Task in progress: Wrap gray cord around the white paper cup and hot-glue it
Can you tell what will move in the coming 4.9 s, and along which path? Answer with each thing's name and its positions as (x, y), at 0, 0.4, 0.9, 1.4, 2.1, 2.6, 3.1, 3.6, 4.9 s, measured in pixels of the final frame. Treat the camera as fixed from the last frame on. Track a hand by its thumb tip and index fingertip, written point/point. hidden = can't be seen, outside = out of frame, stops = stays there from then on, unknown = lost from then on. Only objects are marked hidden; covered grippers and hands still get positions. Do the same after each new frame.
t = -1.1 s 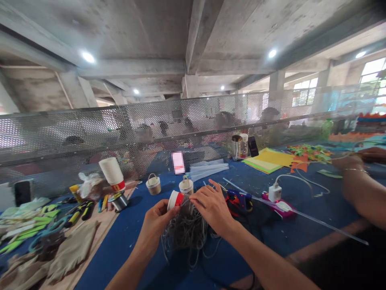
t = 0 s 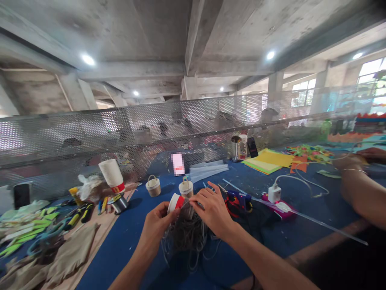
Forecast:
white and red paper cup: (178, 205) (178, 205) (178, 206) (174, 204) (175, 203) (175, 203) (173, 202) (169, 199) (168, 199)
blue hot glue gun: (240, 199) (240, 199) (240, 199) (240, 199) (238, 199) (237, 192) (211, 184) (198, 186) (194, 204)
left hand: (180, 208)/(179, 209) (179, 208)/(178, 209) (180, 209)/(179, 210) (176, 206)/(173, 204) (175, 206)/(172, 204) (175, 205)/(172, 204) (173, 205)/(172, 205) (170, 202)/(169, 202) (170, 204)/(169, 202)
right hand: (193, 202)/(191, 203) (193, 202)/(190, 203) (194, 200)/(192, 202) (202, 201)/(198, 196) (236, 200)/(246, 201) (238, 196)/(243, 205) (211, 194)/(213, 192) (196, 196)/(195, 197) (193, 210)/(193, 209)

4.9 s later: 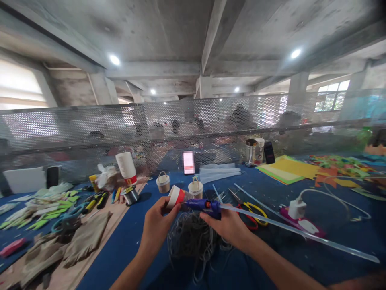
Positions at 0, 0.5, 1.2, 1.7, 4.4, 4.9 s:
blue hot glue gun: (205, 207) (205, 206) (205, 206) (206, 205) (210, 199) (210, 199)
right hand: (203, 214)/(204, 212) (202, 213)/(205, 214) (202, 213)/(204, 211) (203, 212)/(203, 210) (207, 206)/(206, 204) (207, 205)/(207, 205)

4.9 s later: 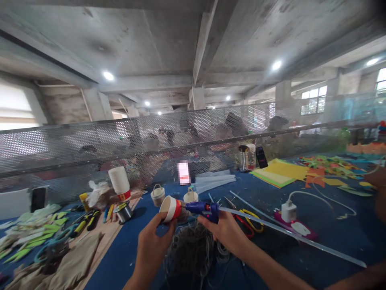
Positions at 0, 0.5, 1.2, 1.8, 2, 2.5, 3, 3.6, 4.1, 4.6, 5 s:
blue hot glue gun: (204, 209) (204, 210) (202, 214) (201, 216) (202, 215) (203, 211) (204, 209) (207, 206) (204, 209) (203, 212) (208, 202)
right hand: (201, 217)/(202, 216) (200, 219)/(202, 219) (199, 222)/(199, 221) (199, 224)/(199, 222) (199, 222)/(199, 221) (201, 217)/(202, 215) (202, 215)/(202, 216) (203, 212)/(205, 218) (202, 217)/(204, 221) (200, 220)/(203, 227) (204, 211)/(206, 221)

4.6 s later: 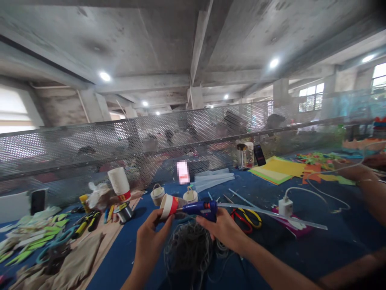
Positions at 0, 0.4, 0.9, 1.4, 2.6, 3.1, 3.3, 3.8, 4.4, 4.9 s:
white and red paper cup: (172, 207) (173, 208) (172, 208) (172, 209) (180, 214) (182, 215) (184, 216) (185, 217) (187, 220) (188, 222)
blue hot glue gun: (202, 209) (207, 201) (226, 205) (227, 216) hidden hidden hidden hidden hidden hidden
left hand: (173, 216)/(173, 212) (172, 214)/(171, 211) (172, 214)/(171, 211) (173, 215)/(171, 212) (178, 220)/(178, 218) (182, 222)/(181, 223) (183, 224)/(181, 224) (184, 226)/(182, 226) (184, 230)/(182, 228) (185, 230)/(182, 229)
right hand: (199, 218)/(202, 224) (203, 209)/(205, 218) (223, 204)/(224, 214) (225, 203)/(227, 220) (195, 203)/(194, 205) (196, 202)/(195, 203) (196, 202)/(196, 203) (196, 205)/(196, 205) (195, 207)/(196, 209) (196, 210)/(198, 212)

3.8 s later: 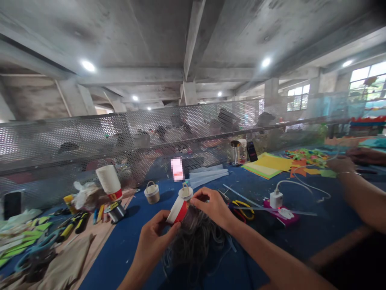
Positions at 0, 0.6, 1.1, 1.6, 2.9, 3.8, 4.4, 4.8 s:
left hand: (181, 222)/(179, 223) (181, 225)/(178, 224) (182, 226)/(179, 225) (178, 218)/(176, 218) (170, 213)/(176, 211) (177, 219)/(179, 208) (175, 217)/(180, 207) (173, 215)/(177, 217)
right hand: (192, 201)/(193, 201) (192, 203)/(193, 205) (193, 205)/(194, 207) (197, 197)/(191, 203) (190, 215)/(187, 204) stops

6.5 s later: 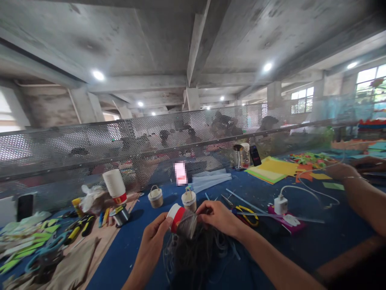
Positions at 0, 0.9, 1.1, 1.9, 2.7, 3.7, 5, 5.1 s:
white and red paper cup: (181, 221) (185, 225) (186, 228) (187, 229) (186, 231) (183, 219) (171, 211) (170, 210)
left hand: (173, 217)/(173, 229) (177, 221)/(177, 234) (178, 223)/(181, 232) (178, 225)/(179, 237) (177, 222)/(182, 227) (174, 219)/(180, 213) (165, 213)/(168, 207) (165, 213)/(167, 207)
right hand: (198, 218)/(197, 217) (199, 207)/(201, 209) (200, 206)/(201, 208) (200, 209)/(201, 211) (198, 216)/(199, 218) (193, 221)/(193, 209) (213, 215)/(205, 210) (228, 207)/(222, 204)

